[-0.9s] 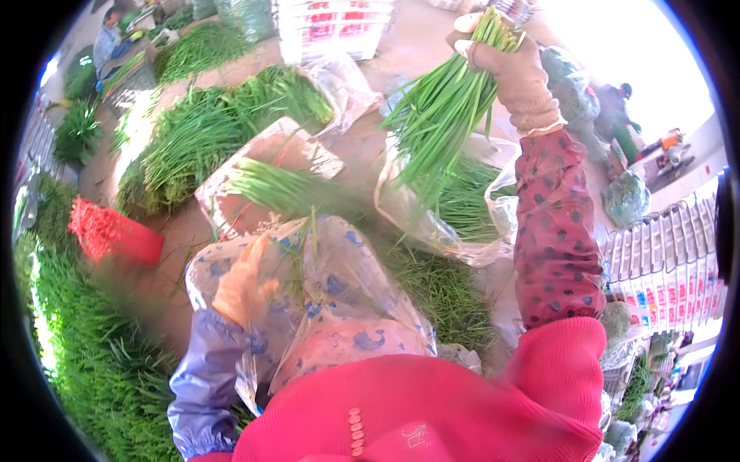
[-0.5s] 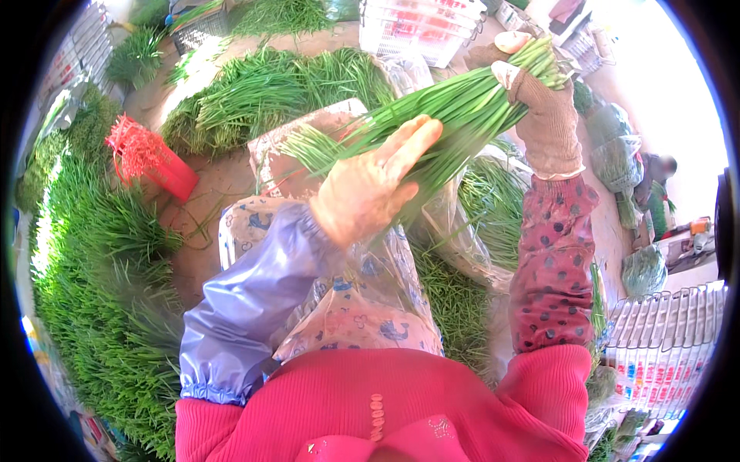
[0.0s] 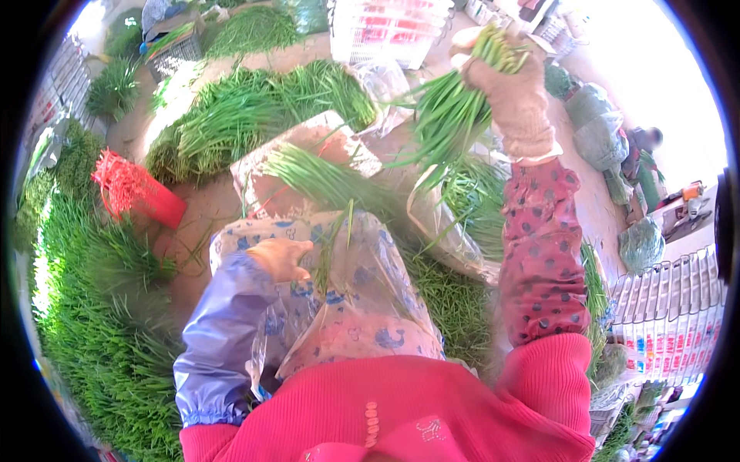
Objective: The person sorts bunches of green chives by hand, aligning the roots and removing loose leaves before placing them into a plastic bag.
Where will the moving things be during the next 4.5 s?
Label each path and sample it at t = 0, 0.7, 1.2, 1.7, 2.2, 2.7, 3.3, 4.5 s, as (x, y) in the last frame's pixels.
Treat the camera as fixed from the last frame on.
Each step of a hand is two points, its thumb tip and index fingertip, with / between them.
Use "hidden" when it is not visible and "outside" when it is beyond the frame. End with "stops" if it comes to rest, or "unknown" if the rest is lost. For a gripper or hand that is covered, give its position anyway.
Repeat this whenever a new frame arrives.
bunch of green chives: (459, 104) (333, 236) (323, 242) (318, 248) (316, 243) (323, 260) (182, 177) (208, 215)
left hand: (304, 276)/(309, 241) (326, 200)/(355, 181) (330, 220)/(359, 190) (322, 224)/(353, 193) (324, 208)/(343, 174) (321, 216)/(328, 180) (87, 137)/(86, 105) (120, 205)/(118, 178)
right hand: (462, 64)/(465, 46) (318, 196)/(326, 94) (305, 185)/(300, 118) (324, 135)/(322, 138) (350, 163)/(341, 117) (296, 181)/(279, 156) (351, 189)/(350, 174) (261, 230)/(259, 213)

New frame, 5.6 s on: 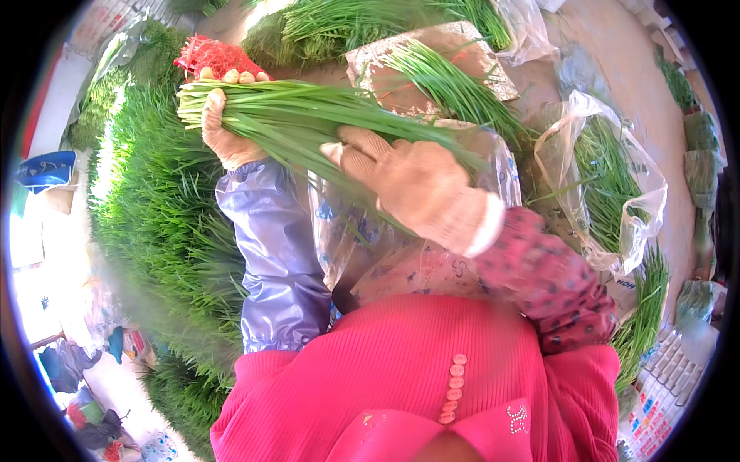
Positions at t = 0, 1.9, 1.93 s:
bunch of green chives: (310, 125) outside outside
right hand: (380, 182)/(361, 165) outside outside

